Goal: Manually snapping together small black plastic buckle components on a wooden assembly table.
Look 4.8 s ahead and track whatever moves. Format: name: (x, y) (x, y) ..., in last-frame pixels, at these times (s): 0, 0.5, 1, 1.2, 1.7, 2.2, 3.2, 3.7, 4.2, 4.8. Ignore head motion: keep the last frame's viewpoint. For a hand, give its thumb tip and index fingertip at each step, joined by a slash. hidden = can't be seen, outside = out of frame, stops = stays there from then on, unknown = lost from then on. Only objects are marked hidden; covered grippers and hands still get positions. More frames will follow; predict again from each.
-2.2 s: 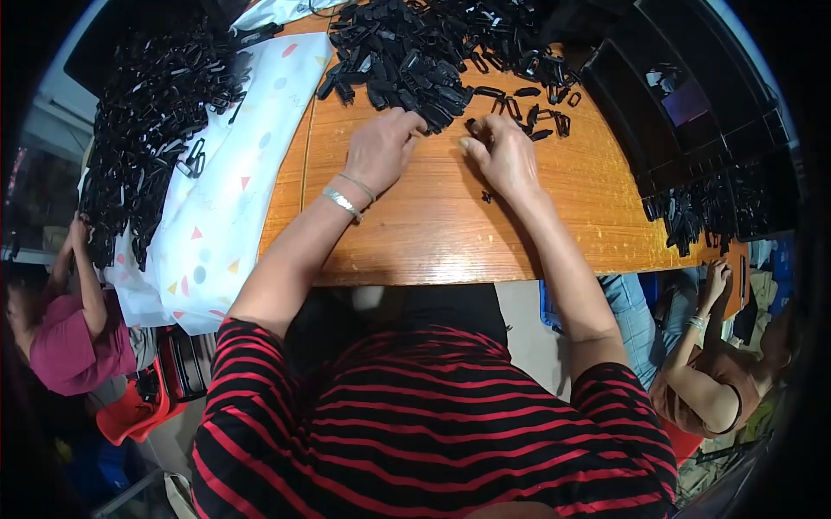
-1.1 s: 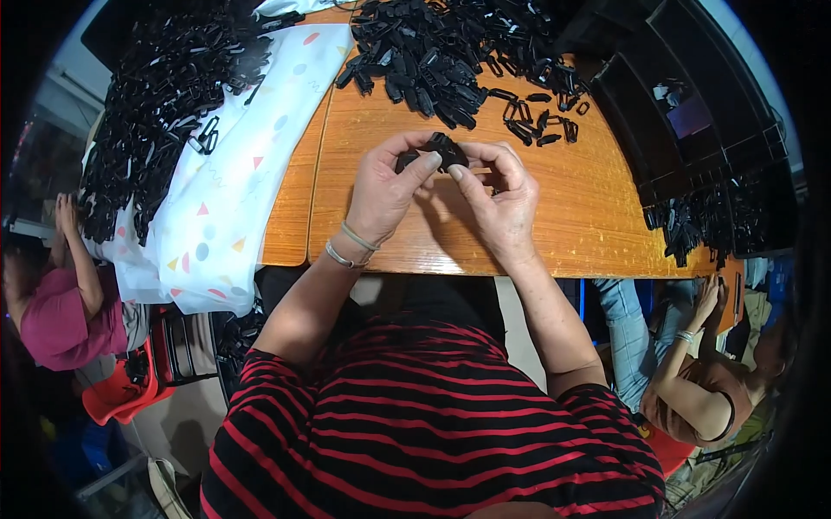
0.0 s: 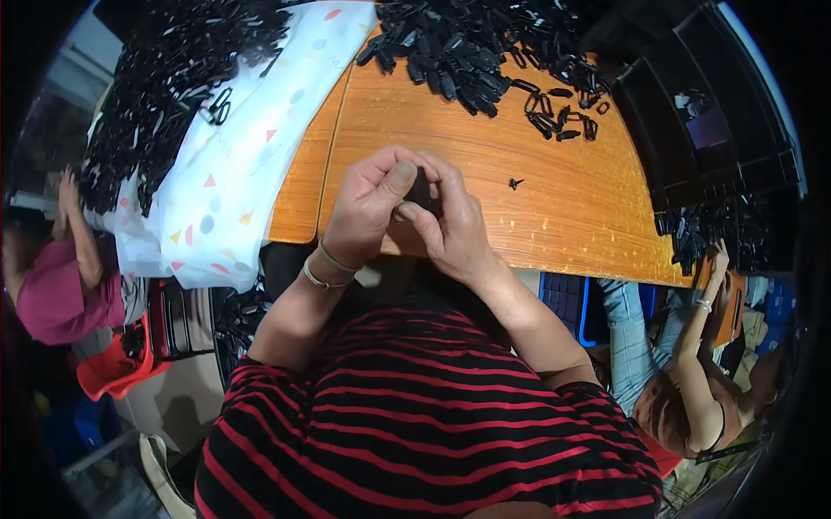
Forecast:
black plastic buckle cover: hidden hidden hidden hidden (435, 107) (449, 120) (431, 145) (433, 155) hidden hidden
black plastic buckle frame: hidden hidden (535, 122) (533, 119) (514, 148) (463, 128) (440, 153) (443, 161) hidden hidden
heap of black buckle covers: (452, 62) (452, 62) (452, 62) (452, 62) (452, 62) (452, 62) (452, 62) (452, 62) (445, 67) (424, 111)
left hand: (411, 164)/(430, 176) (252, 294)/(255, 298) (305, 245)/(297, 256) (418, 123)/(422, 112) (428, 109)/(435, 99) (447, 134)/(448, 121) (437, 152)/(442, 136) (429, 128)/(439, 148) (402, 37)/(384, 37) (402, 79)/(403, 62)
right hand: (402, 207)/(418, 156) (396, 225)/(392, 187) (536, 138)/(542, 126) (538, 129)/(545, 119) (520, 155)/(522, 143) (467, 132)/(471, 125) (443, 164)/(447, 143) (416, 167)/(431, 140) (484, 30)/(490, 23) (441, 79)/(449, 59)

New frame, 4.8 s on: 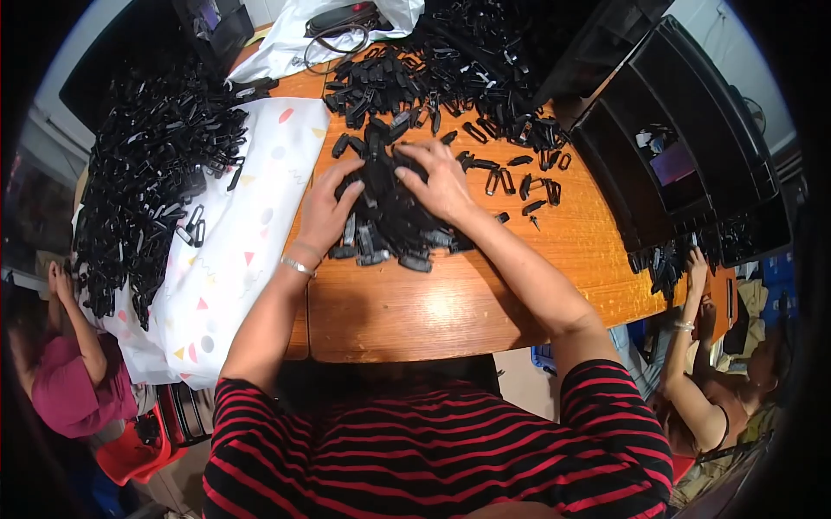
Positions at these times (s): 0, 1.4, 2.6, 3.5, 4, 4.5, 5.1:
heap of black buckle frames: (500, 101) (509, 157) (505, 169) (505, 174) (492, 170) (506, 208) (506, 208)
black plastic buckle frame: hidden hidden hidden hidden hidden (478, 249) (469, 284)
left hand: (361, 182)/(360, 163) (316, 192)/(322, 190) (316, 196)/(321, 197) (316, 194)/(321, 194) (314, 179)/(318, 176) (319, 233)/(318, 219) (386, 294)/(375, 284)
right hand: (400, 172)/(405, 147) (470, 166)/(481, 155) (526, 116)/(549, 102) (540, 143)/(546, 139) (524, 180)/(531, 166) (484, 251)/(486, 244) (458, 289)/(473, 274)

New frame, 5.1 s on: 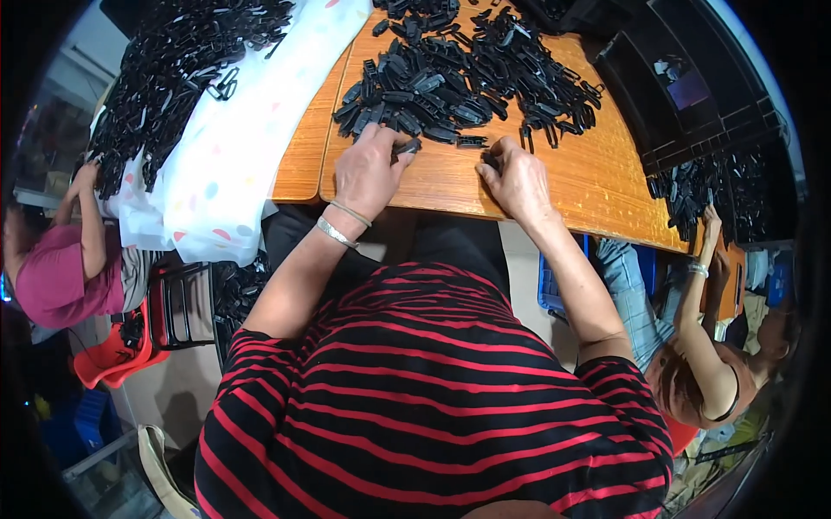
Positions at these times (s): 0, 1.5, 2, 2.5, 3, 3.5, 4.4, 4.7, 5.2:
black plastic buckle cover: (406, 147) (424, 149) (407, 175) (393, 192) hidden hidden hidden hidden hidden
black plastic buckle frame: (491, 161) (439, 159) (420, 168) (399, 198) hidden hidden hidden hidden hidden
black plastic buckle cover: hidden hidden hidden hidden (371, 135) (374, 132) (402, 162) (438, 164) (436, 168)
black plastic buckle frame: hidden hidden hidden hidden hidden (534, 127) (542, 132) (467, 155) (480, 144)
left hand: (407, 154)/(399, 142) (420, 160)/(418, 142) (423, 179)/(423, 158) (387, 172)/(397, 190) (278, 229)/(272, 221) (375, 142)/(373, 128) (405, 172)/(406, 152) (434, 176)/(433, 155) (428, 165)/(432, 148)
right hand: (480, 165)/(495, 152) (442, 167)/(440, 148) (428, 183)/(429, 158) (376, 211)/(387, 176) (516, 138)/(527, 131) (520, 140)/(532, 127) (541, 138)/(550, 126) (478, 174)/(470, 145) (463, 156)/(473, 136)

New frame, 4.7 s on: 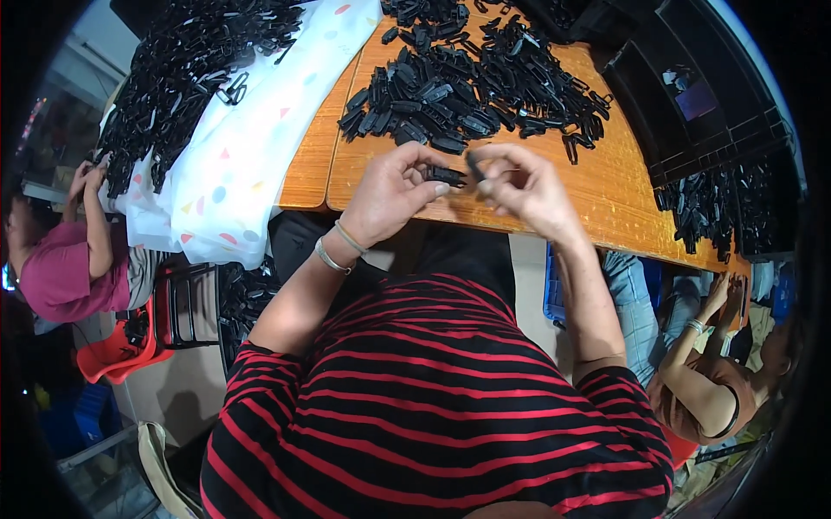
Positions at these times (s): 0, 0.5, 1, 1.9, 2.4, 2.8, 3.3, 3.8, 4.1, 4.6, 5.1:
black plastic buckle cover: (445, 175) (444, 179) (435, 165) (411, 202) (418, 207) (409, 222) (384, 181) (377, 187) (378, 183) (362, 215) hidden
black plastic buckle frame: (475, 166) (488, 157) (452, 173) (417, 205) (423, 208) (413, 223) (392, 181) (380, 188) (381, 185) (366, 218) hidden
left hand: (441, 187)/(441, 166) (436, 176)/(440, 159) (432, 179)/(435, 152) (410, 193)/(421, 193) (423, 214)/(424, 195) (411, 226)/(410, 208) (354, 164)/(358, 156) (352, 137)/(343, 116) (360, 136)/(351, 110) (353, 188)/(362, 172) (275, 252)/(276, 246)
right hand: (485, 185)/(479, 156) (470, 168)/(481, 148) (447, 186)/(450, 163) (395, 216)/(402, 177) (398, 219)/(404, 176) (386, 237)/(393, 187) (392, 190)/(393, 174) (367, 198)/(376, 180) (369, 195)/(379, 179) (370, 209)/(360, 220) (535, 125)/(542, 115)

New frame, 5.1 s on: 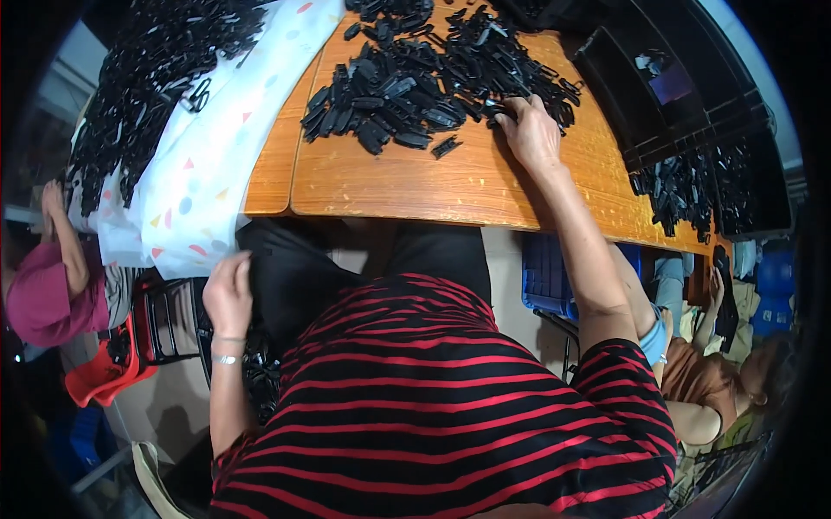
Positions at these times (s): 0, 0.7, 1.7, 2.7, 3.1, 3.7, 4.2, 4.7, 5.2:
black plastic buckle cover: hidden (413, 146) (413, 165) (408, 182) (415, 190) hidden hidden hidden hidden
black plastic buckle frame: (501, 114) (484, 151) (446, 165) (416, 190) (418, 194) hidden hidden hidden hidden
black plastic buckle cover: (445, 147) (445, 147) (445, 147) (445, 147) (445, 147) (451, 138) (452, 141) (468, 135) (458, 131)
black plastic buckle frame: hidden hidden hidden hidden hidden (498, 127) (504, 130) (495, 141) (474, 140)
left hand: (243, 262)/(244, 255) (413, 150)/(410, 144) (412, 171)/(410, 154) (407, 176)/(418, 179) (426, 157)/(428, 175) (442, 156)/(446, 152) (450, 155)/(448, 136) (470, 146)/(473, 121) (456, 143)/(459, 126)
right hand: (502, 115)/(509, 104) (469, 158)/(483, 142) (446, 175)/(452, 164) (400, 205)/(417, 171) (426, 191)/(435, 175) (488, 144)/(505, 138) (502, 143)/(512, 130) (492, 146)/(499, 132) (470, 149)/(475, 136)

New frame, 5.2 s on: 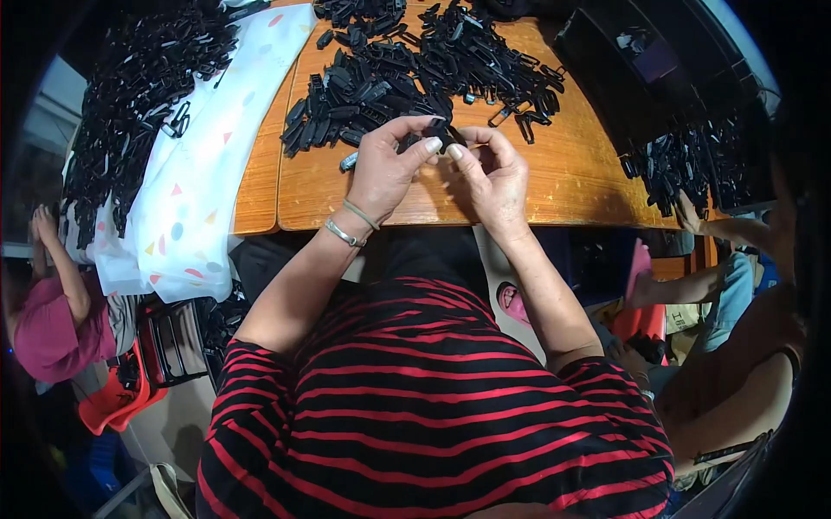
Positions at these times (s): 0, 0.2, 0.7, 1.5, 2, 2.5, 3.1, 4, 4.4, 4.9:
black plastic buckle cover: (438, 131) (436, 135) (419, 188) hidden hidden hidden hidden hidden hidden hidden
black plastic buckle frame: (456, 138) (448, 142) (424, 193) hidden hidden hidden hidden hidden hidden hidden
glossy black buckle cover: (349, 162) (349, 162) (349, 162) (349, 162) (364, 158) (375, 165) (368, 162) (368, 188) (378, 209) hidden
black plastic buckle frame: hidden hidden (462, 139) (458, 139) (423, 166) (389, 164) (384, 168) (377, 191) (384, 214) hidden
left hand: (437, 143)/(439, 125) (434, 145)/(437, 124) (417, 169)/(425, 177) (263, 259)/(258, 247) (361, 164)/(366, 149) (381, 176)/(381, 150) (373, 172)/(375, 151) (378, 194)/(384, 172) (377, 187)/(391, 194) (292, 135)/(282, 122)
right hand: (452, 148)/(457, 134) (445, 152)/(452, 138) (406, 193)/(420, 156) (470, 143)/(464, 128) (436, 163)/(436, 152) (402, 167)/(400, 149) (395, 176)/(394, 157) (386, 203)/(389, 176) (374, 217)/(377, 184) (508, 119)/(507, 104)

